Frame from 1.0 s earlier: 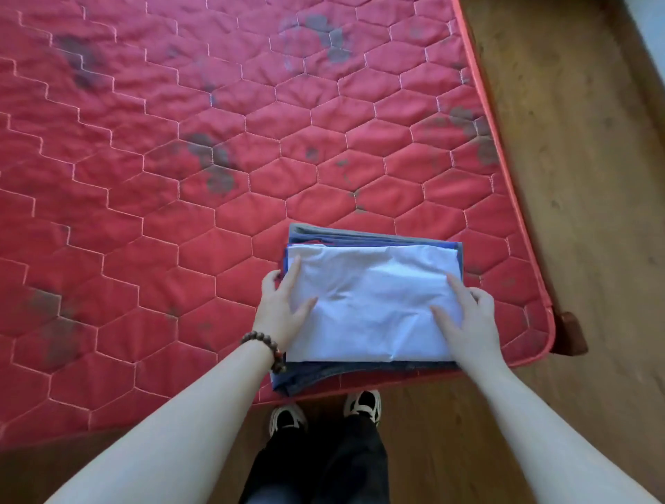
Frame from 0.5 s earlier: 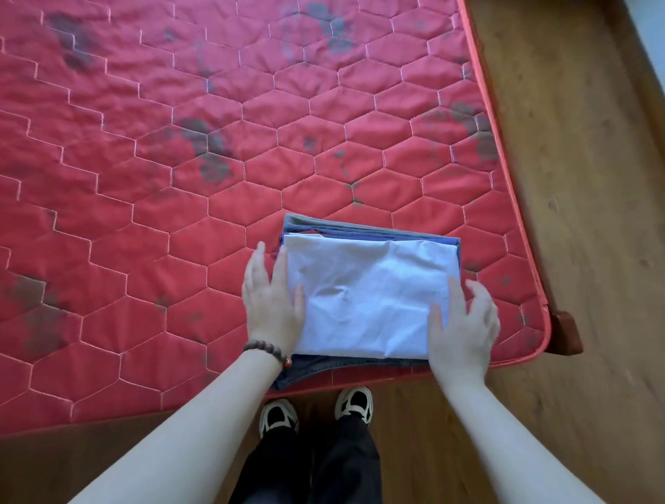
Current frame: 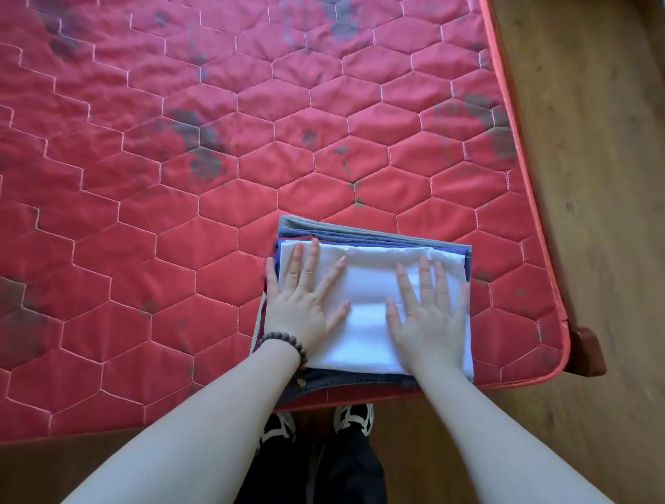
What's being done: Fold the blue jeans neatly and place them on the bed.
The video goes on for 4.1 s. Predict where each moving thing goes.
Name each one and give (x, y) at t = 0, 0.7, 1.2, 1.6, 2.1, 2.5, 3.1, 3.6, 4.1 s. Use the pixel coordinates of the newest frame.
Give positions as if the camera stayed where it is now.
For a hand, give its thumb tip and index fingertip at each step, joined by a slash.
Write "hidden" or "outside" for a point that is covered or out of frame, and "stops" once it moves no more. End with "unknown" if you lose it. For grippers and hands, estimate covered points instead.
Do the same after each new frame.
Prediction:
stack of folded clothes (white shirt and blue jeans): (371, 307) (371, 307) (367, 308) (368, 308) (350, 311) (215, 330) hidden hidden outside
left hand: (345, 298)/(337, 255) (322, 296)/(302, 254) (320, 298)/(301, 246) (323, 307)/(301, 246) (300, 322)/(266, 262) (117, 390)/(3, 313) unknown
right hand: (394, 299)/(405, 264) (414, 305)/(431, 268) (425, 306)/(451, 266) (423, 310)/(447, 259) (404, 307)/(415, 250) (294, 294)/(287, 204) unknown

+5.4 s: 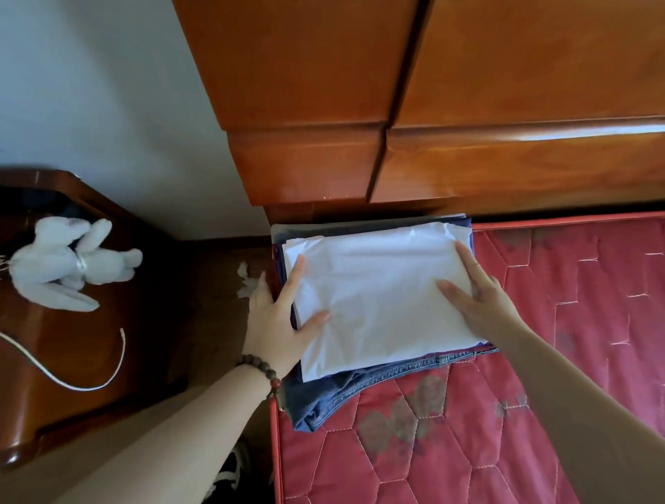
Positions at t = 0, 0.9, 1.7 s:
left hand: (326, 307)/(298, 252) (313, 282)/(308, 233) (375, 320)/(349, 257)
right hand: (439, 278)/(463, 237) (439, 274)/(465, 235) (397, 273)/(406, 234)

